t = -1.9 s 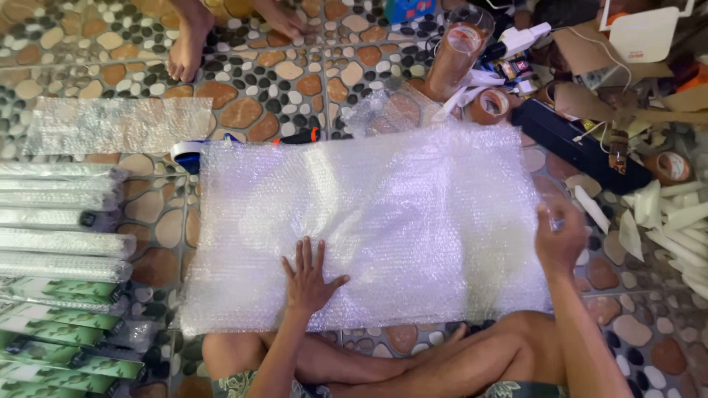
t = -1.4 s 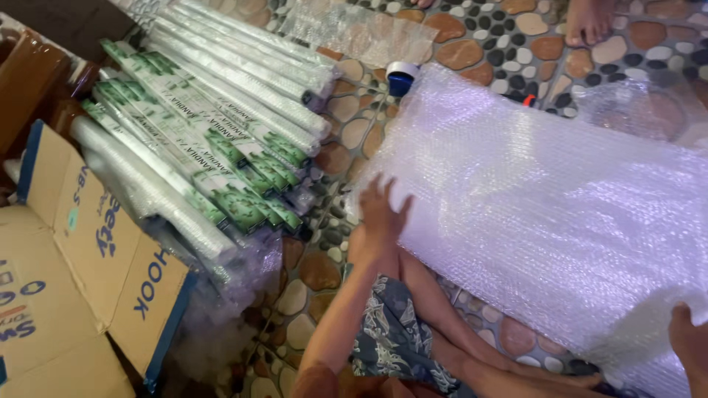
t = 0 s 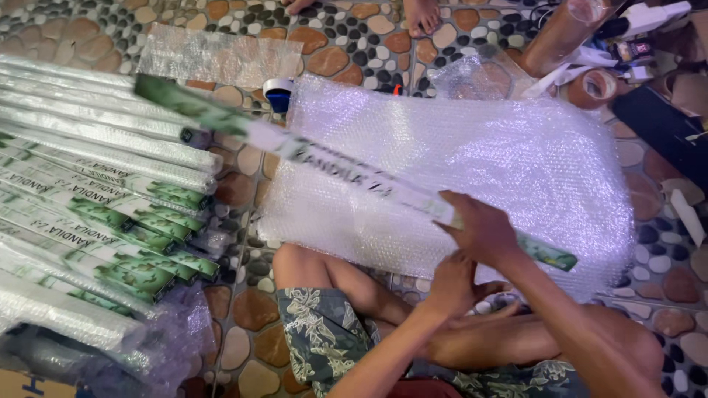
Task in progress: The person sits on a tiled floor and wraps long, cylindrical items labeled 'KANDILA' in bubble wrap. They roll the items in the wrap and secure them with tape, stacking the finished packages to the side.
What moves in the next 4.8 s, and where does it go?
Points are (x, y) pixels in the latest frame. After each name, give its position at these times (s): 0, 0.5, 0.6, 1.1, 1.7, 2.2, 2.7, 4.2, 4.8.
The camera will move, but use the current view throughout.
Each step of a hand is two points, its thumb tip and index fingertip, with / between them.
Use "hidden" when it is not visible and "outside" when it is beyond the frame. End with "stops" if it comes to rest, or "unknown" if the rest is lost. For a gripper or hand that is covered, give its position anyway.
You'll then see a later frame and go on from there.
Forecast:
long green-white KANDILA box: (348, 172) (445, 225) (439, 225) (426, 227) (442, 231) (450, 231) (443, 230) (429, 224) (451, 199)
bubble wrap sheet: (442, 188) (442, 188) (442, 188) (442, 188) (460, 183) (462, 185) (469, 194) (448, 176) (460, 157)
left hand: (487, 277)/(472, 250) (407, 270)/(414, 254) (408, 272)/(413, 254) (416, 268)/(416, 263) (424, 239)/(423, 238) (421, 204)/(414, 203) (414, 202)/(407, 201) (421, 217)/(397, 210) (442, 193)/(426, 187)
right hand: (438, 227)/(440, 192) (468, 240)/(470, 221) (463, 241)/(467, 221) (470, 244)/(479, 225) (464, 267)/(476, 228) (628, 260)/(617, 252) (573, 266)/(576, 244) (575, 251)/(591, 251) (454, 200)/(472, 177)

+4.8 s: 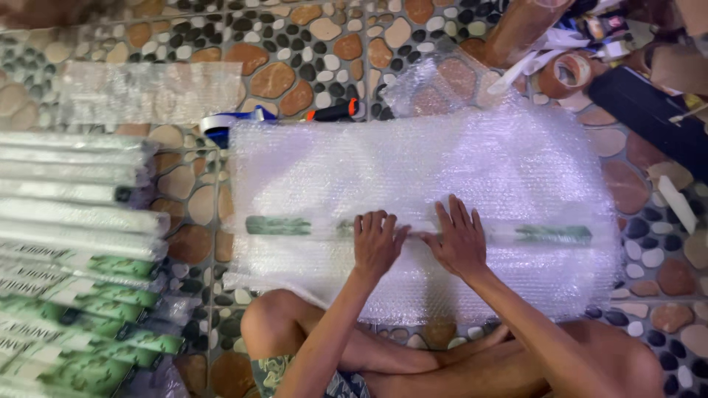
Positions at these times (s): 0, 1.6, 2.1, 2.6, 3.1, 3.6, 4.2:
long green-white KANDILA box: (418, 231) (311, 200) (273, 223) (246, 239) (360, 292) (405, 286) (434, 293)
bubble wrap sheet: (418, 188) (325, 206) (284, 225) (250, 240) (359, 289) (397, 281) (426, 288)
blue tape dispenser: (225, 127) (225, 127) (239, 126) (278, 75) (671, 263) (656, 300) (653, 300)
left hand: (407, 226)/(389, 221) (255, 307)/(245, 316) unknown
right hand: (421, 231)/(437, 203) (369, 114)/(355, 86) (269, 145)/(256, 111) (310, 109)/(323, 77) (653, 286)/(692, 293) (636, 320)/(665, 324) (671, 343)/(666, 346)

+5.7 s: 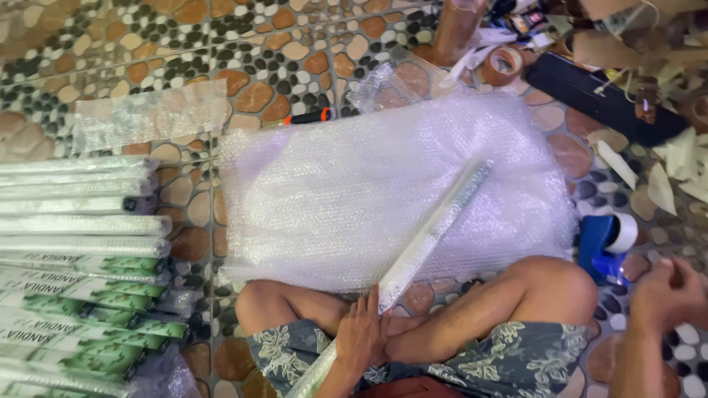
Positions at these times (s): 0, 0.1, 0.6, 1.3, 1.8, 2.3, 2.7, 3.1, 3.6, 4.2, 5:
long green-white KANDILA box: (393, 285) (392, 284) (386, 293) (389, 293) (386, 292) (394, 290) (393, 283) (405, 272) (399, 270) (405, 265) (195, 210)
bubble wrap sheet: (393, 285) (392, 284) (386, 293) (389, 293) (386, 292) (394, 290) (393, 283) (405, 272) (399, 270) (405, 265) (195, 210)
left hand: (390, 311)/(373, 282) (390, 309)/(374, 280) (389, 317)/(390, 286) (390, 319)/(394, 290) (389, 318)/(393, 289) (397, 318)/(402, 289) (402, 301)/(391, 262) (335, 388)/(324, 344) (326, 373)/(319, 358) (327, 377)/(320, 365) (225, 334)/(216, 322)
right hand: (642, 255)/(647, 247) (632, 272)/(639, 278) (617, 276)/(620, 277) (621, 297)/(634, 310) (539, 269)/(543, 263) (420, 279)/(442, 272) (643, 289)/(661, 285) (620, 283)/(623, 279) (620, 310)/(631, 315) (338, 333)/(356, 318) (442, 291)/(448, 277)

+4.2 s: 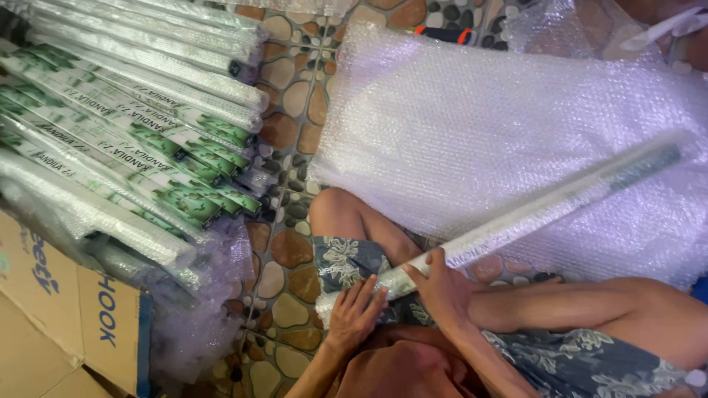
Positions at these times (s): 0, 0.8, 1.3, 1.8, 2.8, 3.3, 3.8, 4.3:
long green-white KANDILA box: (503, 230) (310, 92) (146, 69) (173, 78) stops
long green-white KANDILA box: hidden hidden (119, 94) (110, 98) (487, 170) (471, 163) (474, 163) (494, 167)
bubble wrap sheet: (503, 230) (310, 92) (146, 69) (173, 78) stops
bubble wrap sheet: (514, 155) (514, 155) (514, 155) (514, 155) (514, 155) (514, 155) (514, 155) (507, 125)
left hand: (385, 300)/(385, 288) (309, 224)/(299, 210) (208, 101)/(185, 107) (193, 130)/(189, 139) (434, 224)/(455, 177) (432, 209)/(441, 194) (430, 191)/(442, 180) (444, 167)/(447, 162)
right hand: (408, 267)/(430, 260) (518, 270)/(531, 259) unknown

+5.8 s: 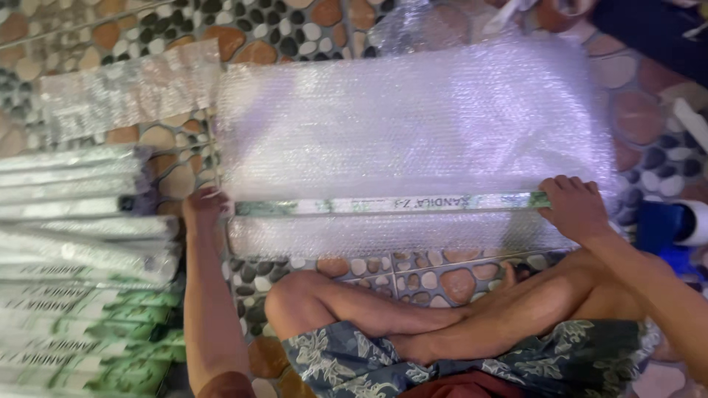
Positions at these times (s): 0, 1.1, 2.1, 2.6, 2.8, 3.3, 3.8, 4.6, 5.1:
long green-white KANDILA box: (398, 205) (384, 209) (380, 137) (468, 243) (477, 266) (441, 296) (439, 287) (486, 272) (427, 280)
bubble wrap sheet: (415, 138) (377, 164) (376, 145) (455, 239) (474, 265) (439, 295) (436, 284) (479, 267) (425, 278)
left hand: (232, 196)/(227, 189) (377, 201)/(354, 197) (362, 129)/(364, 121) (357, 318)/(352, 285) (413, 369)/(402, 324) (435, 357)/(436, 326) (438, 349)/(438, 309) (452, 354)/(447, 307) (432, 302)/(421, 273)
right hand: (542, 211)/(546, 189) (445, 217)/(448, 186) (386, 152)/(395, 136) (581, 187)/(566, 178) outside (671, 260)/(672, 261) (674, 273)/(684, 282) (523, 222)/(519, 220) (671, 263)/(683, 259)

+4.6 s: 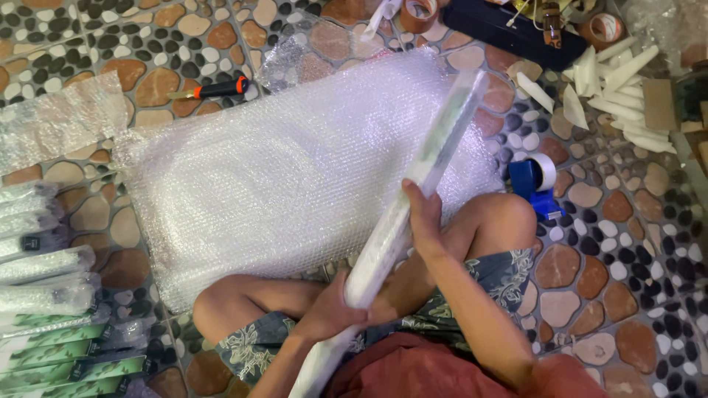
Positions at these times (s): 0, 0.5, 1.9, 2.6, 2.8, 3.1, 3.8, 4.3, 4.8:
long green-white KANDILA box: (389, 238) (353, 262) (349, 268) (373, 232) (380, 209) (361, 238) (348, 236) (352, 224) (345, 218)
bubble wrap sheet: (389, 238) (353, 262) (349, 268) (373, 232) (380, 209) (361, 238) (348, 236) (352, 224) (345, 218)
left hand: (371, 315)/(366, 278) (361, 282)/(346, 256) (362, 278)/(344, 258) (374, 269)/(359, 254) (378, 259)/(362, 238) (360, 269)/(349, 235) (302, 303)/(308, 294) (299, 308)/(306, 298) (298, 304)/(289, 286)
right hand: (408, 188)/(409, 189) (546, 207)/(555, 202) (554, 235)/(561, 232) (385, 237)/(403, 233) (472, 230)/(477, 225) (547, 213)/(578, 201) (552, 231)/(550, 224) (440, 240)/(439, 238) (364, 270)/(373, 268)

